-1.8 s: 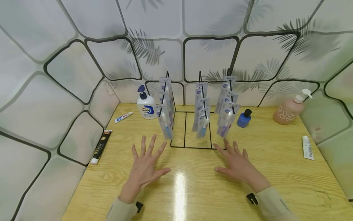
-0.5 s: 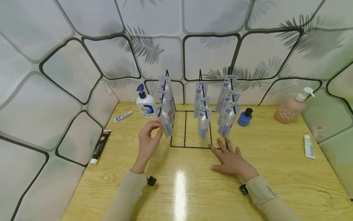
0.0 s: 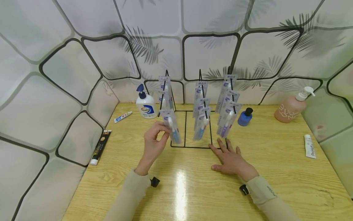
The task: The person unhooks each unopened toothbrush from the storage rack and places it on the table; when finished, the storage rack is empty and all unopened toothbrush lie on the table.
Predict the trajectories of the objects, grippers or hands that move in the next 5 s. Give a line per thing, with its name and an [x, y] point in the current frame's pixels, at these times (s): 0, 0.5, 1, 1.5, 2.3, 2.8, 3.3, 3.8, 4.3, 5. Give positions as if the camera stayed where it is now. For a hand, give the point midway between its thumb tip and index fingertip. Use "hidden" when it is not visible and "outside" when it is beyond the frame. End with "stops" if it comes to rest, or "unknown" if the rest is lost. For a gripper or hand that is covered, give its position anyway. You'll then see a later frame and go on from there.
packaged blue toothbrush: [172, 127] [176, 147] [149, 148] [132, 149] stops
packaged purple toothbrush: [167, 103] [167, 103] [167, 103] [167, 103] [167, 103] [167, 103] [167, 103] [167, 103] [169, 109] [175, 114]
left hand: [170, 132] [173, 146] [147, 144] [130, 142] [129, 142] [129, 140] [150, 132] [160, 120] [164, 112] [170, 116]

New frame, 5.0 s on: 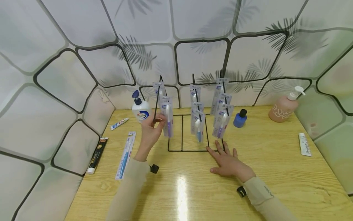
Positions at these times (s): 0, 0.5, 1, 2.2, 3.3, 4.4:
packaged purple toothbrush: [167, 117] [167, 136] [148, 151] [134, 156] hidden [131, 159]
packaged blue toothbrush: [161, 95] [161, 95] [161, 95] [161, 95] [161, 95] [164, 103]
left hand: [165, 120] [164, 135] [148, 147] [131, 150] [149, 115] [162, 108]

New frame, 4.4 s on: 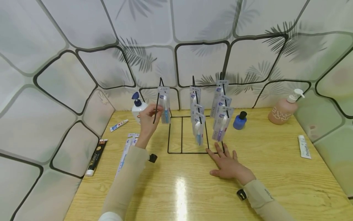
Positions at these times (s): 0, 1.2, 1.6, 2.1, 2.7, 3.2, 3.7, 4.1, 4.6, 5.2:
packaged blue toothbrush: [164, 105] [141, 155] [137, 158] stops
left hand: [162, 110] [139, 150] [137, 153] [136, 153] [137, 150] [171, 151] [184, 159] unknown

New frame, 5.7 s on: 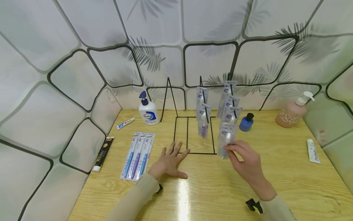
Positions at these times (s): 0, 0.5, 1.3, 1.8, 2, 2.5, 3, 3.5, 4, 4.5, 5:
packaged blue toothbrush: [226, 140] [249, 148] [246, 159] stops
packaged purple toothbrush: [204, 121] [204, 121] [204, 121] [204, 121] [204, 121] [204, 121] [203, 120] [213, 126] [245, 143] [258, 157] [258, 160]
right hand: [225, 148] [249, 149] [247, 153] [248, 153] [245, 151] [208, 142] [201, 132] [211, 139] [245, 148] [260, 149] [257, 151]

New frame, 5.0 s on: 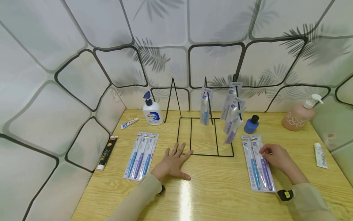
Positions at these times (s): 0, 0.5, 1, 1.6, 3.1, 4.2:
packaged purple toothbrush: [264, 164] [262, 164] [264, 173] stops
packaged blue toothbrush: [206, 106] [206, 106] [206, 106] [206, 106] [212, 127] [277, 166]
right hand: [262, 153] [262, 155] [236, 152] [203, 126] [212, 135] [276, 153]

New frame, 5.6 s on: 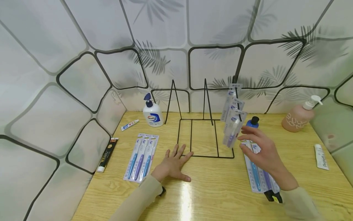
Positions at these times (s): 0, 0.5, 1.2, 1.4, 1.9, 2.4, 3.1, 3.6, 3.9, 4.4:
packaged purple toothbrush: [235, 128] [231, 129] [246, 131] [262, 136] [285, 163] [284, 163] [280, 166] stops
packaged purple toothbrush: [235, 108] [235, 108] [235, 108] [235, 108] [235, 108] [235, 108] [235, 108] [235, 108] [231, 120] [239, 121]
right hand: [238, 142] [231, 137] [247, 139] [264, 138] [285, 150] unknown

